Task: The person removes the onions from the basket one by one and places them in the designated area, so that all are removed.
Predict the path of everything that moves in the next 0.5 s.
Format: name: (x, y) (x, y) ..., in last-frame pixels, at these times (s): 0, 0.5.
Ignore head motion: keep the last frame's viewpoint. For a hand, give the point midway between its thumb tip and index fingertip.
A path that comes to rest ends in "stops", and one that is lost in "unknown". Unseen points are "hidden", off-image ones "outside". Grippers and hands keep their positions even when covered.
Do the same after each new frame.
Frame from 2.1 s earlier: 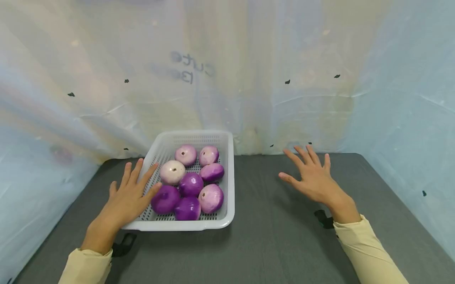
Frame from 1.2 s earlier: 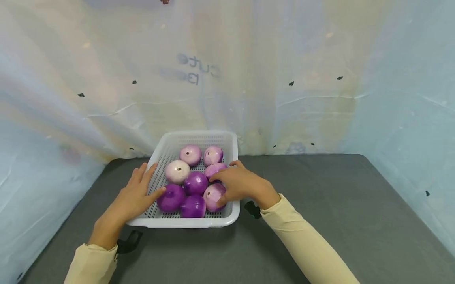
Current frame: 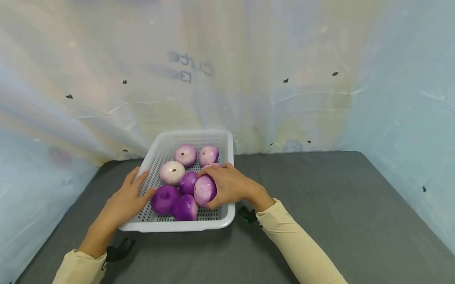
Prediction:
purple onion with pale underside: (206, 190) (210, 175)
right hand: (199, 194) (201, 178)

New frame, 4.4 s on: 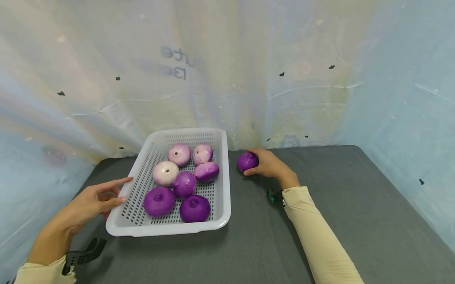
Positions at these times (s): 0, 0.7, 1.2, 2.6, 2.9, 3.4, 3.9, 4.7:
dark purple onion: (195, 209) (195, 209) (195, 209) (195, 209) (194, 210) (197, 210) (190, 207) (202, 189)
right hand: (243, 162) (246, 160) (237, 153) (190, 208) (190, 215) (195, 216) (184, 215) (196, 192)

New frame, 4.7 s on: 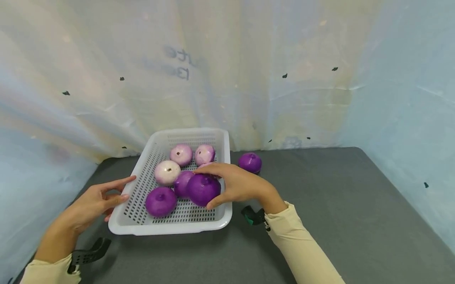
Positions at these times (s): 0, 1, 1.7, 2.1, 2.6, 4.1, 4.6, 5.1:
dark purple onion: (204, 189) (213, 180) (239, 161) (253, 158) (275, 154) (280, 160) stops
right hand: (198, 192) (206, 181) (232, 162) (247, 157) (269, 153) (275, 160) stops

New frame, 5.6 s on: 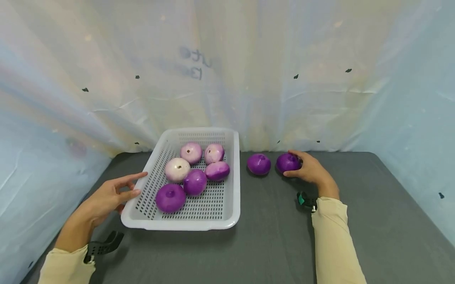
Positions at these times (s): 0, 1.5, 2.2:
right hand: (284, 162) (274, 150) (192, 180)

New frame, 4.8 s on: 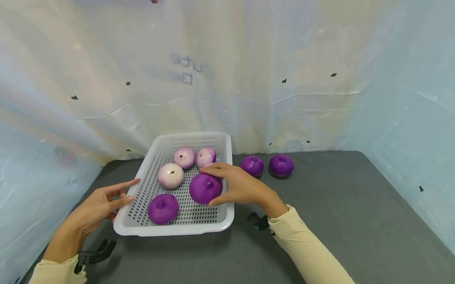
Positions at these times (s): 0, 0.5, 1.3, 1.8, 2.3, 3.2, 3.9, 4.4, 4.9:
bright purple onion: (205, 188) (219, 178) (239, 167) (269, 154) (294, 150) (313, 162) stops
right hand: (200, 190) (215, 179) (235, 167) (265, 153) (291, 149) (310, 159) (309, 161) (310, 160) (309, 153)

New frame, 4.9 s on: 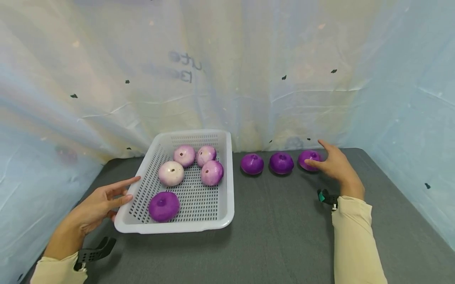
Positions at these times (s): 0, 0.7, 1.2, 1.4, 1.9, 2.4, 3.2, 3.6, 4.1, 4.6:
pink and purple onion: (212, 173) (212, 173) (212, 173) (212, 173) (210, 177) (208, 185) (203, 191) stops
right hand: (310, 150) (247, 152) (197, 174) (194, 181) (197, 182) (197, 187) (191, 195) (194, 196) (186, 186) (193, 196)

